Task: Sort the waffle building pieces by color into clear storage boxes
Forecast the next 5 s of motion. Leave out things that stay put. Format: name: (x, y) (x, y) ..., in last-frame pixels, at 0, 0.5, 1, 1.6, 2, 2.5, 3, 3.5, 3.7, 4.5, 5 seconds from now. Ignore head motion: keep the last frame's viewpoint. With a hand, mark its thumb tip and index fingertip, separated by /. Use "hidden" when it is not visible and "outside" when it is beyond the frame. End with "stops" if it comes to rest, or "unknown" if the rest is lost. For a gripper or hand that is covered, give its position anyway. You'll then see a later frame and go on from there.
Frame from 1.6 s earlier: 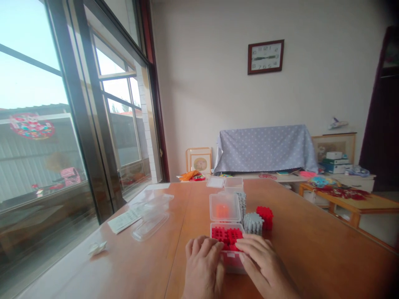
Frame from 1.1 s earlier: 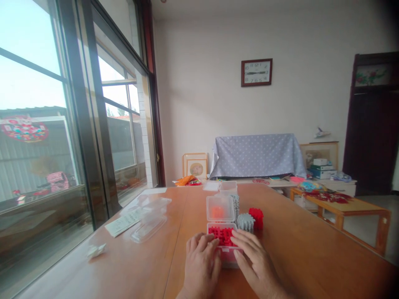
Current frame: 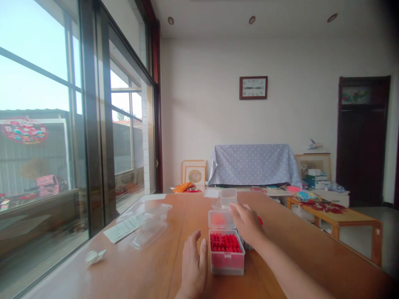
left hand: (204, 243)/(201, 234) (211, 249)/(212, 236) (220, 260)/(219, 245) (221, 259)/(219, 245) (221, 259)/(220, 246) (222, 259)/(221, 246) stops
right hand: (232, 210)/(228, 207) (244, 255)/(237, 244) (241, 261)/(239, 247) (237, 259)/(232, 260) (236, 257)/(232, 258) (235, 258)/(233, 259) (235, 258)/(234, 261) (236, 257)/(234, 260) (235, 257)/(234, 261) (237, 260)/(235, 261) (238, 256)/(236, 260)

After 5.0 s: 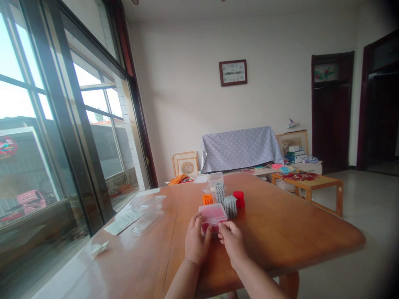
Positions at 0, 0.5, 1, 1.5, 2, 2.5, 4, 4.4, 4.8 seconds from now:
clear box of red waffle pieces: (213, 218) (213, 217) (213, 219) (213, 221) (239, 224) (262, 208) (253, 185) stops
left hand: (208, 227)/(207, 219) (209, 226)/(208, 219) (206, 225)/(202, 214) (200, 221)/(204, 228) (225, 226)/(229, 232) (250, 211)/(252, 212) (263, 198)/(252, 193) (248, 199)/(250, 201) (200, 196)/(202, 202)
right hand: (220, 222)/(219, 226) (218, 222)/(219, 227) (228, 222)/(228, 221) (226, 223)/(224, 220) (254, 228)/(250, 225) (273, 214)/(273, 210) (266, 194)/(265, 191) (267, 194)/(265, 193) (242, 184)/(240, 184)

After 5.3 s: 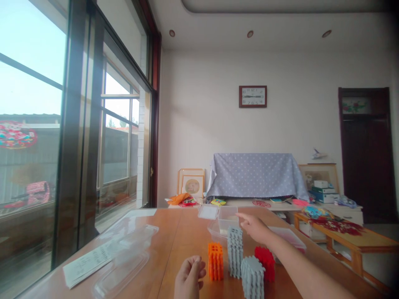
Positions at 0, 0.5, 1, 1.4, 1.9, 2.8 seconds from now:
clear hinged storage box: (228, 219) (229, 219) (229, 208) (218, 222) (194, 294) (165, 288)
left hand: (202, 256)/(201, 264) (205, 255)/(202, 266) (202, 254)/(200, 264) (183, 259)/(182, 254) (157, 275)/(160, 254) (229, 298)/(234, 295)
right hand: (243, 226)/(236, 216) (239, 225)/(236, 223) (238, 213)/(237, 215) (231, 230)/(231, 235) outside (223, 288)/outside

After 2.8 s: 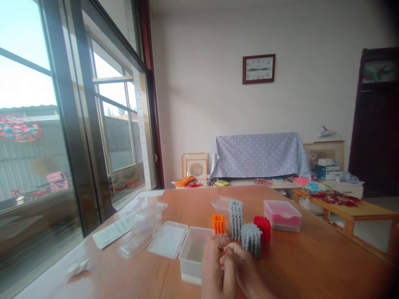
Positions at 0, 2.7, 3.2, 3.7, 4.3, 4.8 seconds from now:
clear hinged storage box: (196, 254) (196, 254) (196, 254) (196, 254) (189, 262) outside
stack of orange waffle pieces: (219, 224) (209, 218) stops
right hand: (224, 245)/(222, 254) (212, 233)/(212, 226) unknown

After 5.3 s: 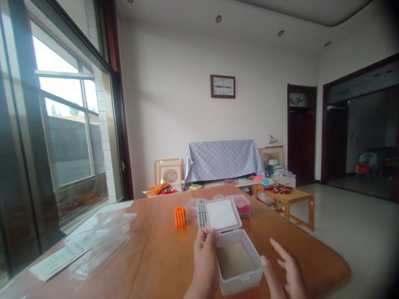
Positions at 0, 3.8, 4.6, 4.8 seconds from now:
clear hinged storage box: (237, 261) (260, 259) stops
tall stack of gray waffle pieces: (202, 213) (180, 235) (149, 269) (145, 275)
left hand: (216, 230)/(215, 236) (181, 262)/(176, 237) outside/(147, 272) outside/(142, 279)

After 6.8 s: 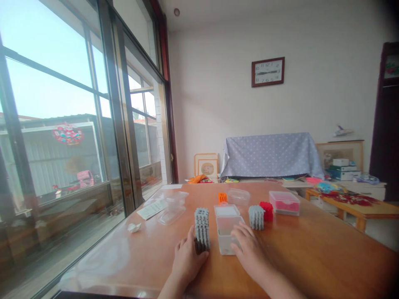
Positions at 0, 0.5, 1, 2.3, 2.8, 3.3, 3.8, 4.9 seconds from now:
small bunch of gray waffle pieces: hidden hidden hidden hidden hidden (203, 211) (204, 211) (224, 229)
right hand: (238, 245)/(232, 239) (241, 245)/(238, 227) (240, 244)/(245, 223) (241, 243)/(247, 223) (244, 241)/(249, 225) (214, 214)/(213, 200) (207, 214)/(204, 200) (226, 224)/(223, 226)

